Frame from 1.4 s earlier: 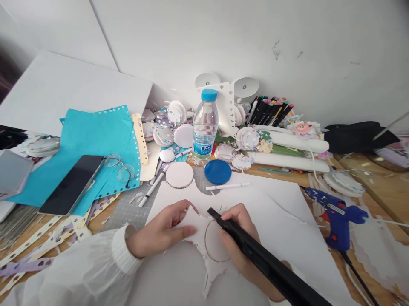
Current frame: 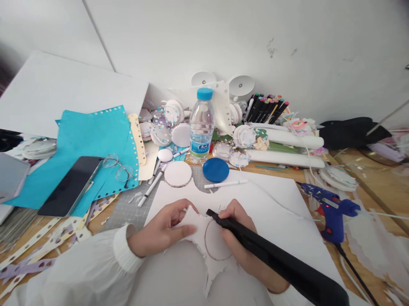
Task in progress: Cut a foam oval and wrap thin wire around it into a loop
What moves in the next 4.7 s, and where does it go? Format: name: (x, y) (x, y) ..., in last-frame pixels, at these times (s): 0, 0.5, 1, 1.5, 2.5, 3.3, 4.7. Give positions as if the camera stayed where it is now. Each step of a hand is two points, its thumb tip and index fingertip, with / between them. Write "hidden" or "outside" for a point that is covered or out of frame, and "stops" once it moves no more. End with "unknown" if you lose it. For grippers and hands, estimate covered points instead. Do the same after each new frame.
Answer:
white foam piece with a traced oval: (207, 239) (207, 239) (204, 229) (207, 238) (203, 221) (195, 209) (208, 225)
black utility knife: (277, 258) (280, 257) (289, 253) (279, 236) (278, 247) (283, 236) (279, 230)
left hand: (202, 228)/(201, 220) (201, 228)/(200, 218) (193, 222)/(193, 209) (192, 226)/(198, 215) (197, 234)/(208, 230) (194, 224)/(194, 228) (194, 237)/(200, 245)
right hand: (225, 229)/(226, 223) (226, 228)/(229, 223) (243, 215)/(250, 213) (228, 213)/(232, 210) (231, 211)/(237, 205) (233, 214)/(235, 204) (232, 219)/(236, 207)

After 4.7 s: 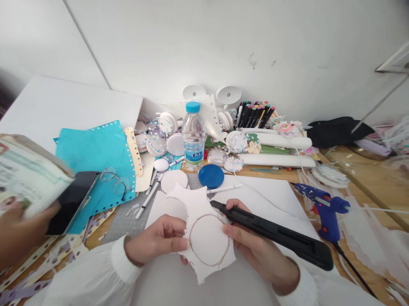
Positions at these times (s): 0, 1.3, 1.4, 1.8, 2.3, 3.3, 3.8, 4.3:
white foam piece with a traced oval: (204, 233) (206, 223) (206, 222) (206, 223) (206, 222) (217, 211) (230, 196) (238, 201)
black utility knife: (272, 232) (277, 232) (277, 231) (277, 232) (279, 233) (290, 231) (241, 221) (252, 238)
left hand: (190, 245)/(198, 254) (186, 233)/(193, 238) (185, 234)/(193, 238) (185, 233)/(194, 239) (186, 233)/(194, 237) (177, 229)/(184, 219) (115, 208)/(105, 194) unknown
right hand: (227, 225)/(231, 212) (227, 218)/(233, 209) (227, 217)/(234, 210) (227, 217)/(234, 210) (228, 217)/(235, 210) (237, 206)/(243, 200) (254, 207)/(238, 194) (249, 211)/(236, 200)

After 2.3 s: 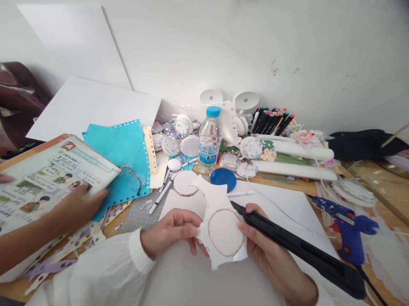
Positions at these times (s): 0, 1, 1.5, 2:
white foam piece with a traced oval: (219, 224) (230, 214) (242, 201) (254, 206)
black utility knife: (297, 244) (308, 244) (253, 227) (267, 245)
left hand: (201, 232)/(207, 237) (192, 227)/(197, 218) (135, 200)/(125, 187) unknown
right hand: (242, 221)/(249, 216) (251, 211)/(257, 207) (267, 215)/(250, 200) (265, 218)/(253, 205)

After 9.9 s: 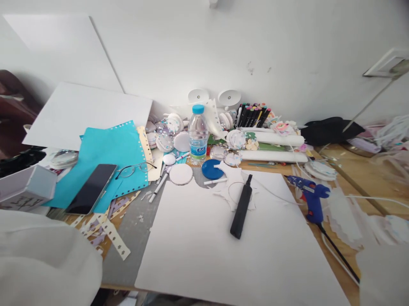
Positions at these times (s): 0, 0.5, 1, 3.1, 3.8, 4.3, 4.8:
white foam piece with a traced oval: (231, 189) (231, 189) (223, 191) (210, 218) (210, 217) (215, 221) (219, 221)
black utility knife: (242, 207) (242, 207) (296, 221) hidden (253, 242) (287, 224) (267, 234)

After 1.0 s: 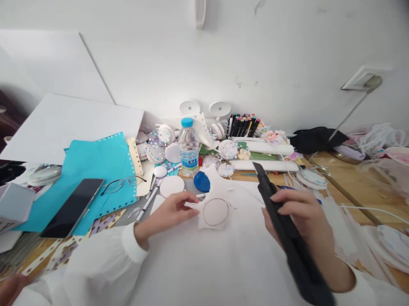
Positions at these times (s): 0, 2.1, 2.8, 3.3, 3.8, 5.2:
white foam piece with a traced oval: (215, 204) (202, 235) (203, 233) (207, 238) (211, 239) (204, 245)
black utility knife: (289, 238) hidden (243, 257) (275, 239) (257, 249) (228, 249)
left hand: (200, 210)/(200, 204) (198, 252)/(199, 212) (199, 248)/(200, 212) (199, 260)/(192, 215) (195, 251)/(200, 210) (201, 246)/(193, 253)

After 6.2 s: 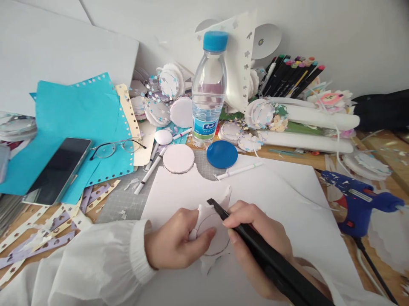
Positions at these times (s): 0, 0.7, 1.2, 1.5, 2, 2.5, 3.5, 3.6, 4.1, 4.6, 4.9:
white foam piece with a traced oval: (213, 230) (215, 230) (217, 250) outside outside (222, 276) (212, 274) (214, 277) (206, 290) (210, 255) (211, 223)
black utility knife: (265, 257) (283, 258) (324, 272) (271, 231) (277, 211) stops
left hand: (212, 231)/(196, 241) (216, 230)/(203, 240) (209, 250)/(197, 253) outside outside/(208, 286) (211, 248)/(207, 243) (208, 259)/(213, 253) (211, 264)/(219, 257) (211, 264)/(212, 250) (178, 228)/(185, 219) (183, 185)/(190, 162)
right hand: (237, 234)/(231, 229) (241, 232)/(238, 228) (280, 209)/(274, 203) (274, 204)/(257, 194) (239, 278)/(239, 267) (264, 274)/(227, 243) (244, 288)/(226, 251) (248, 288)/(232, 239) (245, 267)/(222, 263) (240, 231)/(232, 224) (242, 226)/(242, 225)

